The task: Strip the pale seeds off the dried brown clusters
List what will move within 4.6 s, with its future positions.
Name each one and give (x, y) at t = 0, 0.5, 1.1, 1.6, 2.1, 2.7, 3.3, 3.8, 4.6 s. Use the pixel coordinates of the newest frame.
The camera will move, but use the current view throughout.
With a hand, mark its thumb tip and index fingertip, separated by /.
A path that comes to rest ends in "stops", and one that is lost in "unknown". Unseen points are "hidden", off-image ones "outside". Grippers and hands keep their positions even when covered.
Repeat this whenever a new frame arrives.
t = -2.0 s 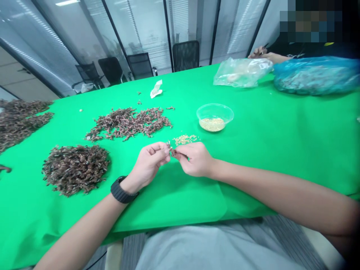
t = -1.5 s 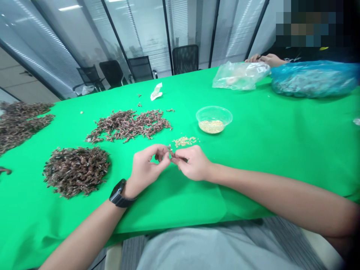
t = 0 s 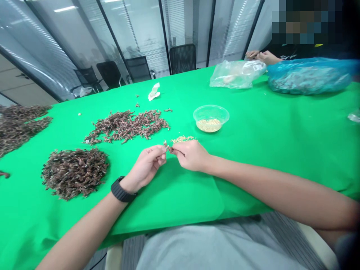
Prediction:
dried brown seed cluster: (169, 149) (170, 147) (170, 148) (171, 147) (171, 148) (170, 148) (170, 147) (174, 142) (172, 145)
left hand: (168, 149)/(165, 154) (166, 149)/(164, 154) (166, 150)/(162, 155) (167, 150)/(163, 155) (166, 150)/(163, 154) (166, 150)/(162, 153) (164, 150)/(158, 152) (166, 150)/(159, 157) (172, 163)/(168, 162)
right hand: (173, 151)/(175, 156) (173, 149)/(174, 154) (174, 148)/(173, 152) (176, 148)/(172, 151) (178, 148)/(173, 152) (179, 146)/(174, 150) (181, 144)/(175, 146) (180, 142)/(174, 145) (176, 146)/(171, 149)

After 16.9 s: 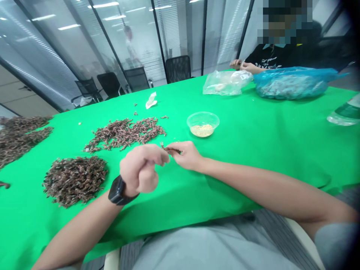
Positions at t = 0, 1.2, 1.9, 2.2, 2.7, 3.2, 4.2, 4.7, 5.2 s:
left hand: (155, 157)/(159, 165) (160, 150)/(160, 151) (166, 147)/(164, 150) (164, 146)/(164, 152) (166, 148)/(164, 152) (165, 152)/(165, 151) (165, 148)/(161, 153) (165, 150)/(164, 151) (165, 154)/(166, 152)
right hand: (167, 152)/(165, 154) (168, 150)/(172, 156) (168, 149)/(170, 155) (169, 149)/(169, 154) (169, 150)/(173, 157) (168, 154)/(177, 160) (170, 152)/(173, 158) (168, 154)/(176, 160) (168, 155)/(177, 161)

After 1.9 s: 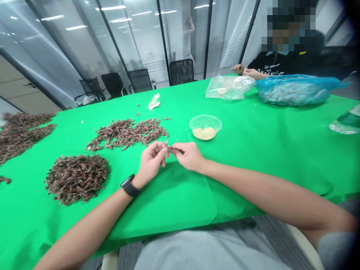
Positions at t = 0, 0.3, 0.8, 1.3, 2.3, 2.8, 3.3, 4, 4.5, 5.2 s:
left hand: (168, 148)/(166, 151) (167, 147)/(166, 153) (168, 149)/(167, 153) (167, 153)/(167, 153) (168, 149)/(163, 154) (168, 152)/(166, 152) (167, 155)/(168, 154) (166, 150)/(162, 154) (169, 151)/(165, 156) (168, 156)/(167, 153)
right hand: (170, 151)/(172, 156) (171, 150)/(171, 155) (171, 151)/(175, 158) (170, 156)/(179, 162) (172, 154)/(175, 159) (170, 155)/(177, 162) (170, 157)/(178, 162) (173, 153)/(175, 156) (174, 155)/(175, 158) (171, 156)/(176, 162)

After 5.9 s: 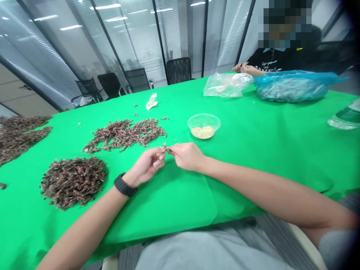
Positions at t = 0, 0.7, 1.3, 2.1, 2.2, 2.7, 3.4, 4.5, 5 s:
left hand: (166, 150)/(162, 155) (168, 151)/(165, 156) (169, 153)/(166, 154) (162, 152)/(160, 150) (161, 152)/(160, 151) (160, 152)/(158, 155) (160, 153)/(158, 152) (163, 147)/(166, 150) (168, 154)/(168, 160)

